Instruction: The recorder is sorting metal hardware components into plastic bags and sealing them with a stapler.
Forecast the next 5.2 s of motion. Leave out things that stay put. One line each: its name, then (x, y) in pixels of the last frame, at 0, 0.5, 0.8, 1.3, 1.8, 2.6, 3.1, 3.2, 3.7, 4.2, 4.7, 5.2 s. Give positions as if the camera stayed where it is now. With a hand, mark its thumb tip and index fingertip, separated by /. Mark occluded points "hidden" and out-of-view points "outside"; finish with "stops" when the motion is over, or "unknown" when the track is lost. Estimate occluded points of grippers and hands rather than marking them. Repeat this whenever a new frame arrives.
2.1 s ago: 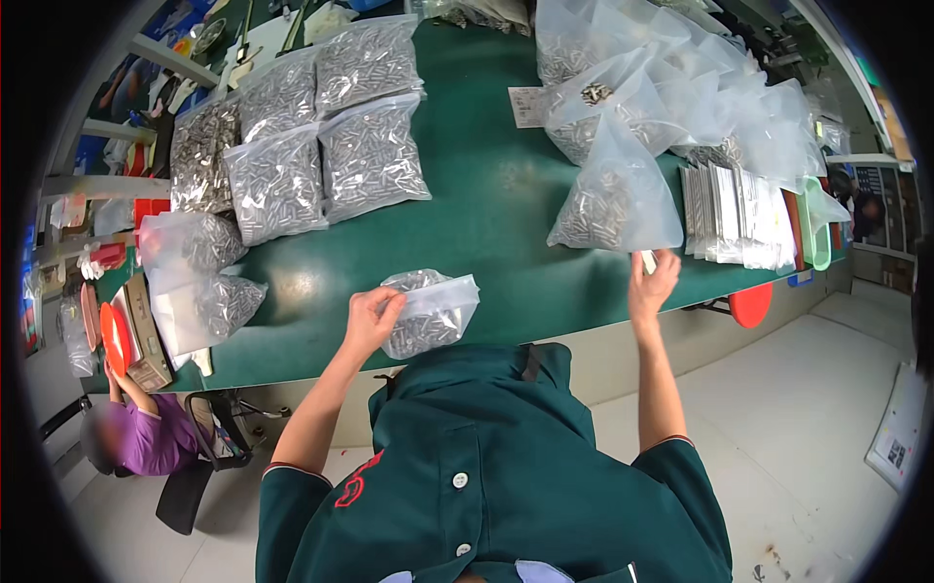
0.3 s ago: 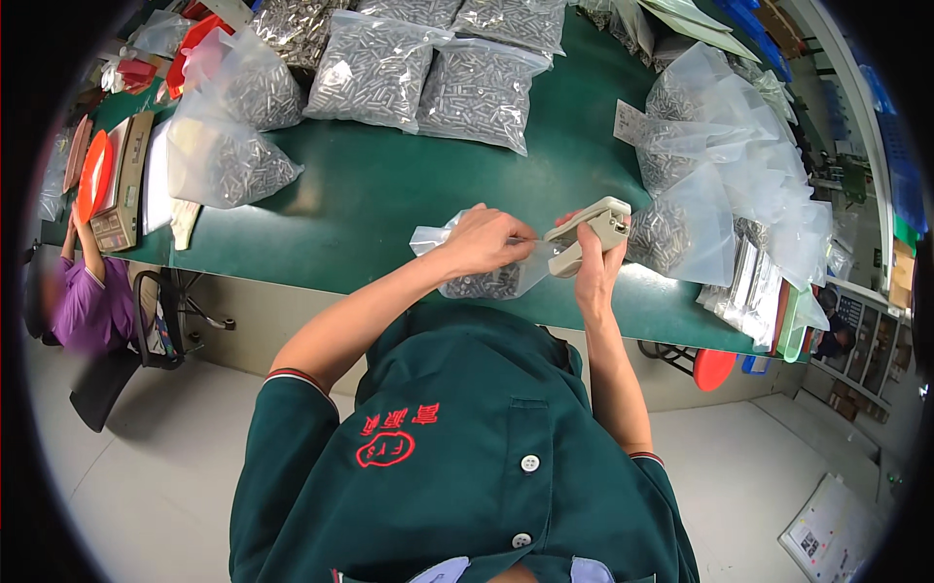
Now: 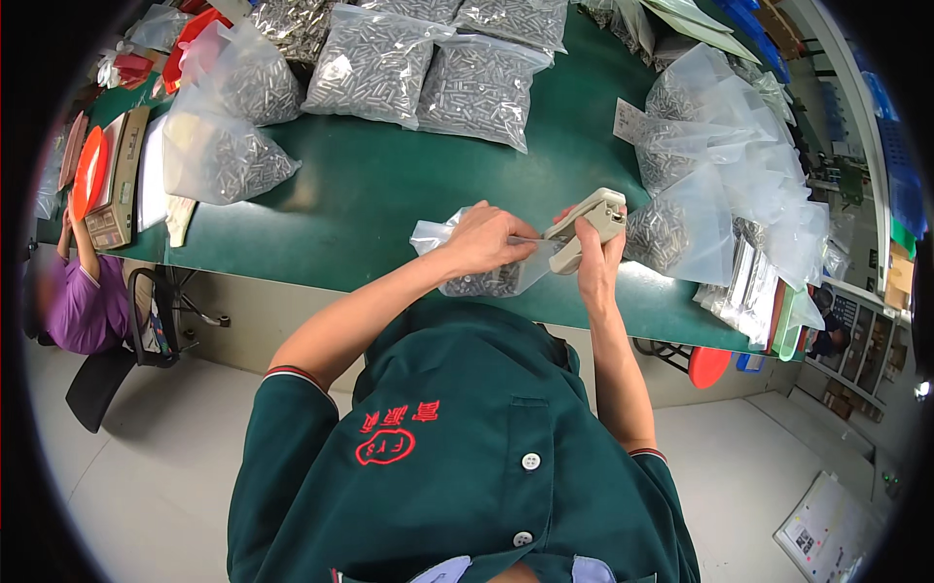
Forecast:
cream stapler: (587, 227) (587, 228) (582, 221) (581, 221) (577, 217) (551, 215) (549, 212) (549, 212) (544, 212) (499, 202) stops
left hand: (527, 252)/(531, 245) (529, 253)/(528, 247) (530, 253)/(527, 247) (540, 266)/(529, 243) (545, 273)/(525, 243) (489, 246)/(484, 243) (513, 263)/(498, 242) (519, 268)/(499, 240) (449, 240)/(443, 233) (449, 238)/(446, 228) (467, 267)/(453, 235) (421, 235)/(421, 224)
right hand: (577, 222)/(588, 206) (577, 216)/(583, 204) (575, 208)/(578, 200) (582, 194)/(574, 203) (574, 185)/(565, 196) (552, 179)/(544, 191) (547, 181)/(537, 195) (545, 180)/(536, 194) (547, 177)/(538, 191) (500, 165)/(497, 177) (498, 164)/(490, 182) (497, 158)/(490, 175)

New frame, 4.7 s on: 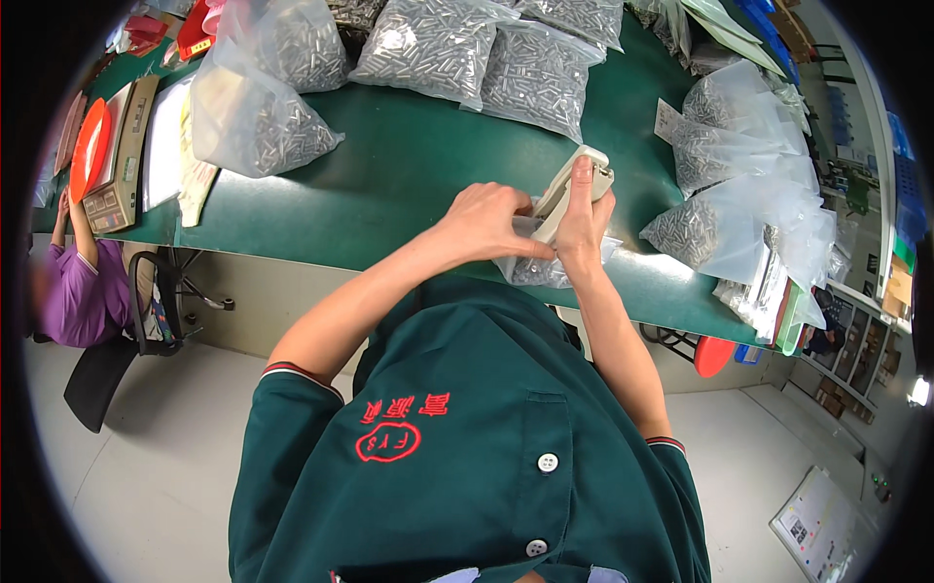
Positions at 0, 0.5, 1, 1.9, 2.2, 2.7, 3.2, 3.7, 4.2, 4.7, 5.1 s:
cream stapler: (571, 191) (567, 189) (568, 191) (548, 183) (528, 184) (519, 176) (511, 172) (512, 176) (505, 170) (652, 231) (656, 278)
left hand: (536, 257)/(516, 222) (488, 221)/(484, 209) (477, 222)/(489, 210) (481, 225)/(479, 223) (487, 221)/(477, 221) (478, 217)/(471, 214) (477, 217)/(473, 213) (482, 222)/(472, 214) (492, 235)/(470, 221) (489, 227)/(487, 219) (472, 221)/(474, 225)
right hand: (575, 158)/(560, 174) (572, 151)/(557, 166) (581, 150)/(562, 167) (556, 141)/(544, 155) (528, 142)/(522, 155) (521, 130)/(513, 149) (514, 129)/(508, 145) (522, 136)/(510, 151) (506, 128)/(495, 146) (664, 214)/(653, 212) (631, 276)/(656, 271)

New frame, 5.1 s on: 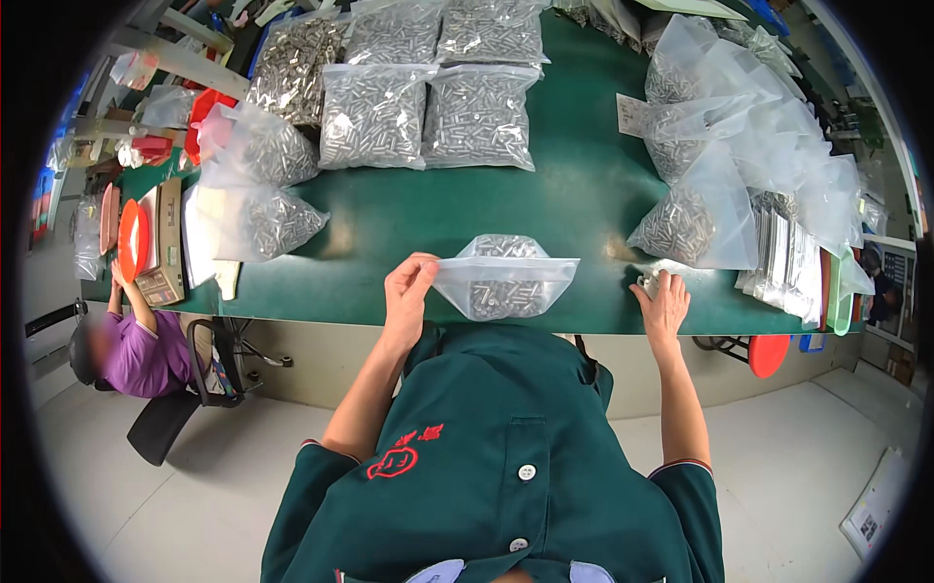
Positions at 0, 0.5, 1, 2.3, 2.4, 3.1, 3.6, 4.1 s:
cream stapler: (652, 284) (677, 283) stops
plastic bag of metal pins: (504, 278) (501, 277) (507, 229) (492, 100) (477, 103) (486, 95) (455, 92) (455, 92)
left hand: (431, 270)/(436, 272) (496, 334)/(464, 249) (484, 221)/(470, 219) (478, 118)/(450, 76) (484, 126)/(456, 84) (465, 114)/(446, 78) (414, 91)/(375, 64) (368, 164)/(379, 179)
right hand: (633, 287)/(658, 277) (518, 329)/(537, 243) (514, 229)/(512, 232) (510, 88)/(516, 103) (502, 81)/(511, 92) (494, 104)/(537, 94) (389, 53)/(389, 26) (381, 39)/(384, 17)

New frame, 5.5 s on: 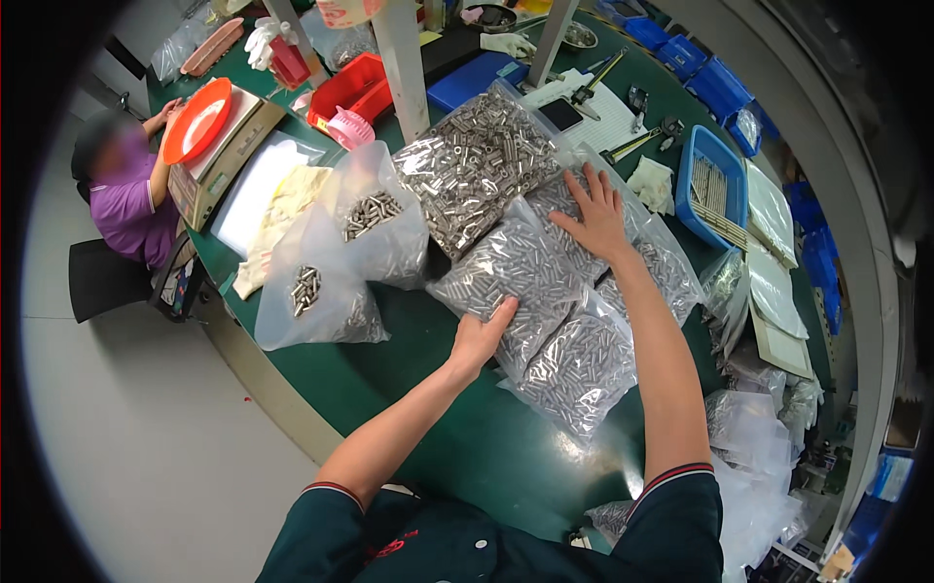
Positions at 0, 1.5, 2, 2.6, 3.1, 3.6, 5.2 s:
left hand: (505, 306)/(500, 320) (470, 312)/(477, 322) (469, 312)/(478, 330) (466, 314)/(474, 332) (458, 311)/(464, 318) (458, 310)/(457, 323) (503, 274)/(510, 236)
right hand: (549, 217)/(564, 176) (502, 344)/(512, 281) (509, 337)/(506, 283) (504, 349)/(500, 299) (482, 334)/(471, 336) (484, 337)/(472, 339) (498, 271)/(544, 253)

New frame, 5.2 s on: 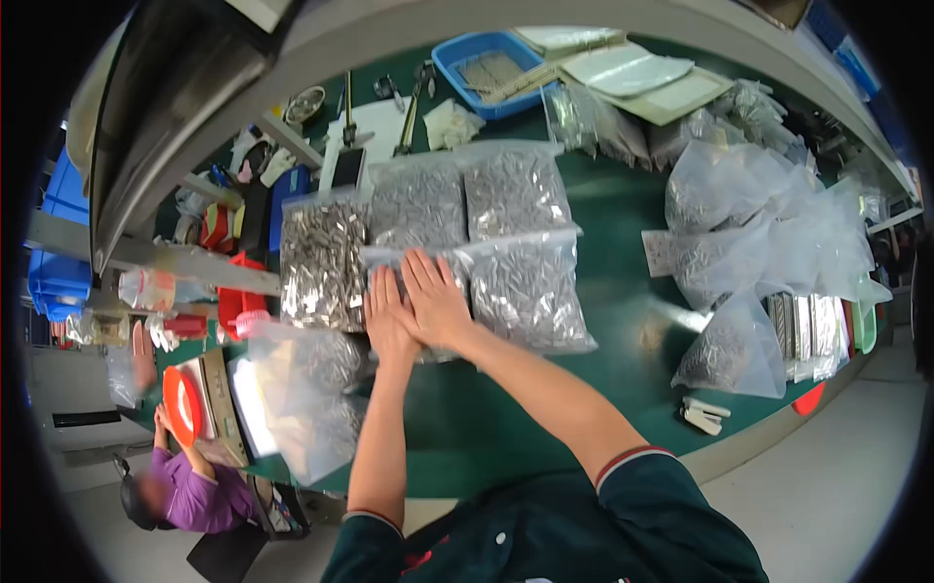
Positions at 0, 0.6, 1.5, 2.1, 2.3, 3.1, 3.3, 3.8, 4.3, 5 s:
cream stapler: (703, 415) (703, 415) (693, 412) (736, 386) (749, 378) stops
plastic bag of metal pins: (733, 351) (733, 351) (733, 351) (733, 351) (728, 350) (702, 435) (675, 455) (667, 449) (665, 448) (663, 459)
left hand: (406, 295)/(384, 270) (557, 318)/(546, 272) (662, 375)/(663, 369) (718, 357)/(740, 330) (722, 337)/(725, 327) (649, 474)/(652, 477) (622, 489)/(623, 493) (631, 483)/(627, 444) (625, 470)/(628, 459) (607, 501)/(612, 496)
right hand: (395, 299)/(410, 256) (582, 438)/(587, 417) (689, 429)/(702, 399) (757, 351)/(770, 326) (739, 326)/(744, 315) (745, 418)/(746, 425) (719, 436)/(726, 441) (702, 451)/(704, 416) (697, 444)/(695, 430) (721, 450)/(719, 450)

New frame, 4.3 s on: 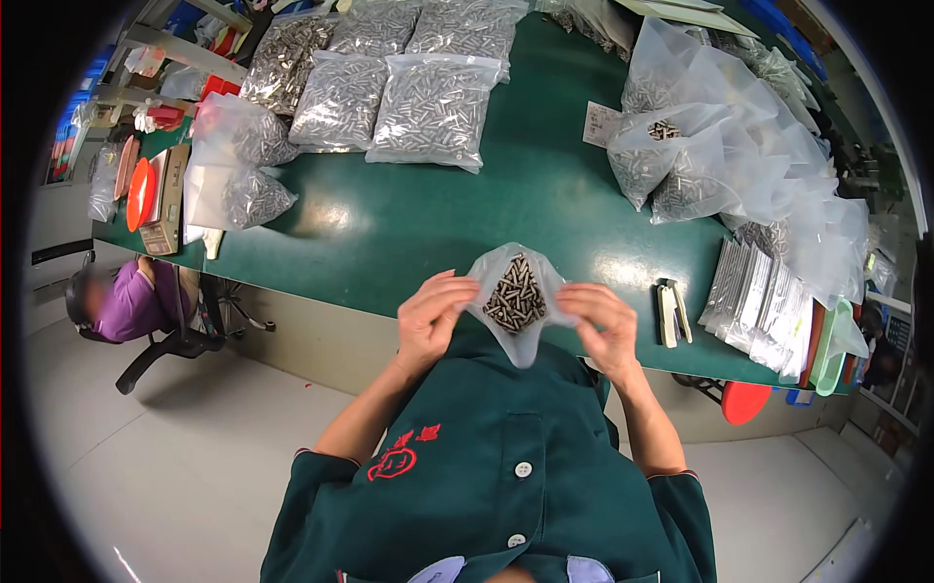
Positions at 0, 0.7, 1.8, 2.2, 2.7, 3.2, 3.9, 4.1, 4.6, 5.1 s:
left hand: (460, 303)/(466, 291) (423, 326)/(435, 329) (441, 261)/(447, 268) (441, 266)/(448, 271) (441, 260)/(447, 266) (429, 263)/(428, 262) (439, 271)/(445, 257) (398, 249)/(400, 241) (444, 272)/(450, 257) (435, 260)/(437, 249)
right hand: (562, 319)/(563, 298) (590, 342)/(588, 341) (557, 273)/(554, 287) (558, 276)/(554, 285) (561, 272)/(555, 281) (572, 275)/(572, 275) (565, 291)/(565, 278) (566, 289)/(566, 278) stops

